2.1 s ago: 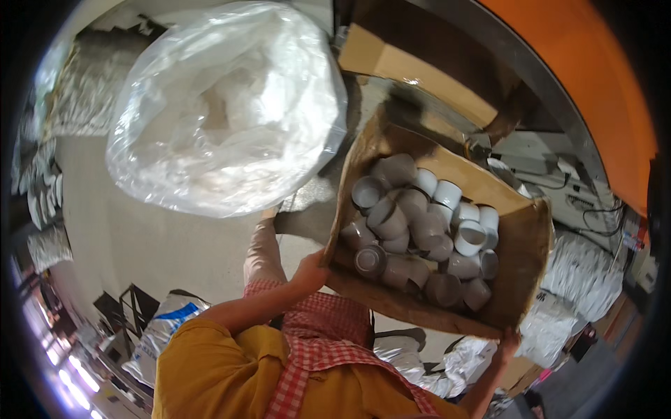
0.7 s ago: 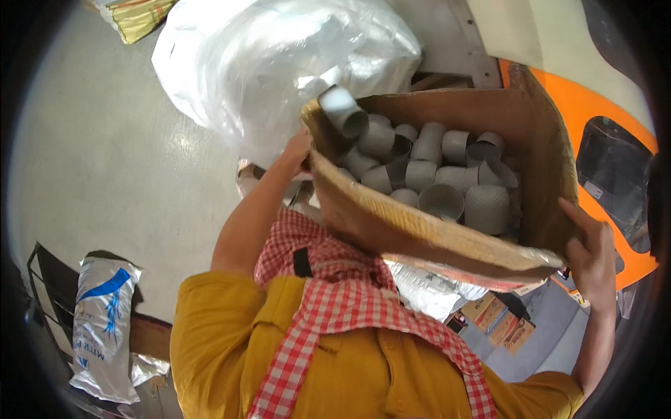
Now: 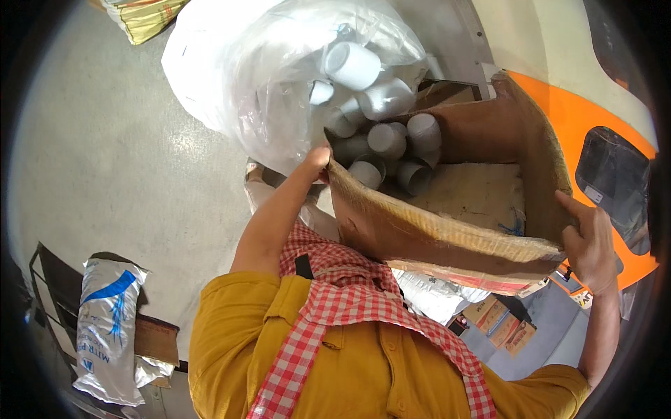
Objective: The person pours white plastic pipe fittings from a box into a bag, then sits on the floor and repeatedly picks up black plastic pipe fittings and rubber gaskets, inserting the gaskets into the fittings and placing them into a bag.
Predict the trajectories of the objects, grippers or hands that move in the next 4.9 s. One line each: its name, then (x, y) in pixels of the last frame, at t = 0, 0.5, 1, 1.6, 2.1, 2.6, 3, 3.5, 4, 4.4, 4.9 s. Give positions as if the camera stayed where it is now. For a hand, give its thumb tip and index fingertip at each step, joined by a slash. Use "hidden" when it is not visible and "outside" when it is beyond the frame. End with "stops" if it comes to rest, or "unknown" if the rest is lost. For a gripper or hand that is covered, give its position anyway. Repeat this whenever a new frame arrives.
brown cardboard box: (451, 194) (449, 203) (458, 209) (459, 241) (420, 212) (399, 176) (394, 165) stops
large clear plastic bag: (315, 79) (315, 79) (315, 79) (315, 79) (315, 79) (315, 79) (315, 79) (315, 79) (315, 79) (314, 85) (306, 64)
left hand: (329, 149)/(335, 155) (328, 155)/(333, 149) (341, 171)/(348, 162) (356, 210)/(361, 206) (376, 186)/(375, 181) (360, 166)/(360, 155) (349, 167)/(345, 154) (349, 169)/(335, 152) (275, 163)/(242, 177) (270, 135)/(253, 136) (213, 103)/(199, 99)
right hand: (576, 231)/(568, 198) (576, 239)/(568, 209) (581, 255)/(576, 225) (549, 305)/(550, 283) (451, 273)/(455, 262) (405, 235)/(411, 227) (401, 219)/(407, 222) (400, 220)/(390, 223) (358, 157)/(352, 158) (377, 107)/(394, 107) (379, 70)/(383, 62)

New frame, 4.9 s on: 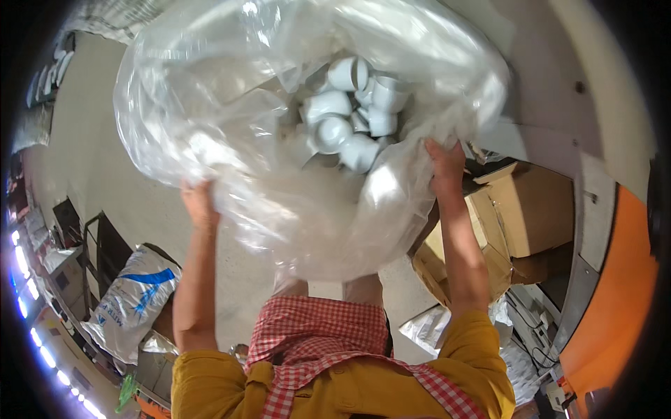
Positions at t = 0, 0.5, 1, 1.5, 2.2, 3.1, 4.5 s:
large clear plastic bag: (315, 131) (277, 120) (296, 130) (317, 125) hidden hidden outside
left hand: (206, 177)/(198, 168) (186, 184)/(177, 172) (216, 186)/(206, 179) (217, 180)/(207, 170) outside outside (263, 406)/(261, 402)
right hand: (429, 139)/(440, 124) (441, 128)/(461, 111) (365, 325)/(377, 315) (308, 374)/(315, 369) (271, 373)/(271, 368) (247, 384)/(245, 379) (236, 408)/(231, 403)

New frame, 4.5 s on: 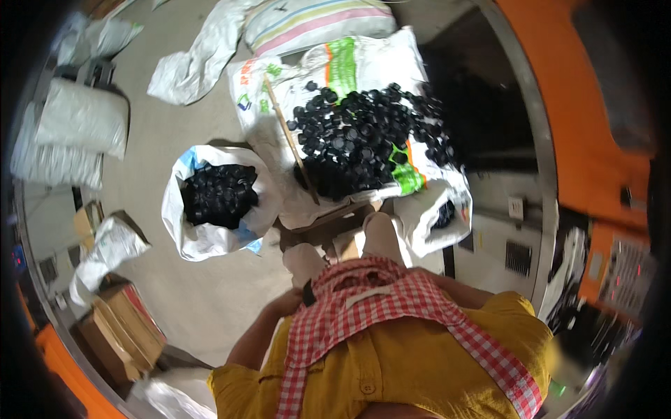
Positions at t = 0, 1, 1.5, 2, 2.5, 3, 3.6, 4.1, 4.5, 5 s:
left hand: (311, 300)/(314, 298) (348, 219)/(344, 207) (343, 218)/(338, 204) (343, 219)/(337, 211) (339, 220)/(335, 212) (340, 218)/(334, 206) (338, 218)/(332, 205) (339, 223)/(332, 210) (339, 223)/(334, 210) (336, 218)/(335, 204)
right hand: (401, 293)/(403, 295) (413, 114)/(427, 109) (347, 136)/(348, 135) (482, 111)/(498, 111) (436, 116)/(446, 112) (446, 95)/(454, 89) (439, 118)/(435, 123) (475, 97)/(487, 97) (473, 103)/(477, 106) (409, 112)/(408, 109)

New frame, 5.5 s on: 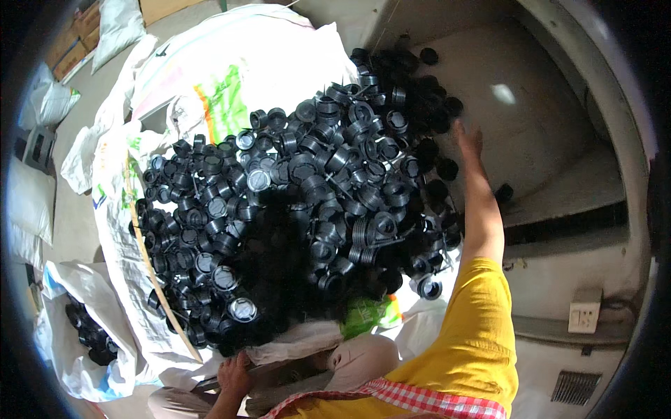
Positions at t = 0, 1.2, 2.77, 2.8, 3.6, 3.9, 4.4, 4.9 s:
left hand: (251, 372)/(243, 358) (240, 359)/(236, 346) outside outside outside outside (217, 407)/(203, 382) (198, 379)/(186, 356)
right hand: (455, 120)/(476, 122) (365, 188)/(393, 175) (205, 416)/(192, 407) outside/(186, 416) outside (188, 399)/(185, 393) (174, 204)/(167, 186) (168, 197)/(163, 172)

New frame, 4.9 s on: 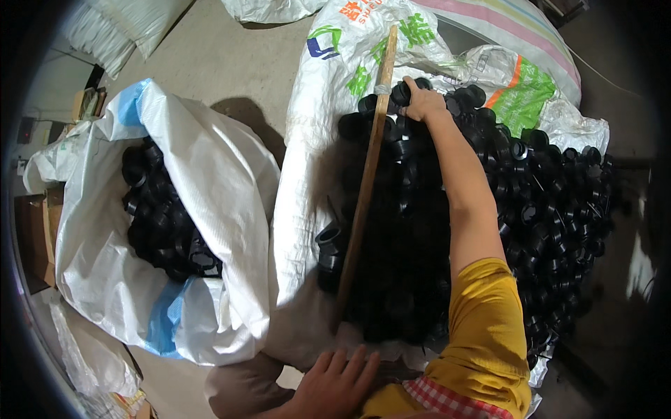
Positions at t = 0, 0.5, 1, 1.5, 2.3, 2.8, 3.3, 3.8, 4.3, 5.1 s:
black plastic fitting: hidden hidden hidden (381, 354) outside hidden hidden hidden hidden hidden
black plastic fitting: hidden hidden hidden (378, 383) outside (380, 367) hidden hidden hidden hidden
black plastic fitting: hidden hidden hidden hidden hidden hidden hidden (357, 362) (362, 403) hidden
black plastic fitting: hidden hidden hidden hidden hidden hidden hidden (387, 387) (387, 410) (372, 402)
left hand: (372, 384)/(374, 354) (360, 361)/(374, 335) (360, 367)/(376, 344) (392, 380)/(396, 331) outside (358, 396)/(375, 406) (362, 371)/(358, 326) (365, 372)/(372, 360) (367, 410)/(378, 397) (370, 414)/(391, 386)
right hand: (401, 118)/(407, 86) (404, 193)/(405, 168) (401, 311)/(412, 296) (365, 382)/(386, 369) outside (426, 314)/(423, 302) (454, 296)/(477, 283) (404, 384)/(427, 380) (390, 405)/(393, 397) (406, 396)/(404, 383)

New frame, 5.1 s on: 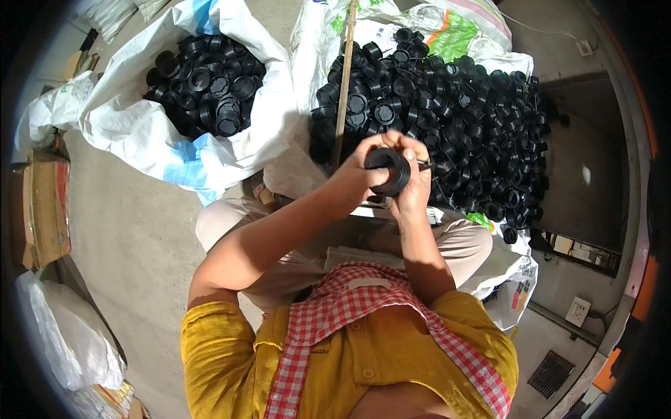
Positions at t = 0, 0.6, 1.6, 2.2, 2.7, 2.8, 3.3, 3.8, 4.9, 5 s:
black plastic fitting: hidden (375, 57) (372, 204) hidden hidden hidden hidden hidden hidden hidden
black plastic fitting: hidden hidden (401, 199) (393, 230) (382, 173) (372, 170) hidden hidden hidden hidden
black plastic fitting: hidden hidden hidden hidden hidden hidden hidden (384, 143) (374, 213) (373, 220)
black plastic fitting: hidden hidden hidden hidden hidden hidden hidden (384, 176) (394, 241) (395, 246)
left hand: (389, 172)/(395, 146) (331, 123)/(324, 77) (372, 201)/(388, 182) (381, 209)/(393, 208) (381, 179)/(388, 152) (374, 176)/(378, 144) (347, 134)/(350, 86) (394, 143)/(388, 118) (376, 232)/(377, 208) (365, 230)/(373, 210)
right hand: (409, 149)/(404, 141) (373, 60)/(380, 52) (390, 212)/(389, 195) (380, 224)/(385, 222) (405, 147)/(397, 145) (389, 139)/(391, 124) (423, 170)/(434, 164) (391, 181)/(392, 163) (389, 223)/(398, 218) (383, 232)/(387, 227)

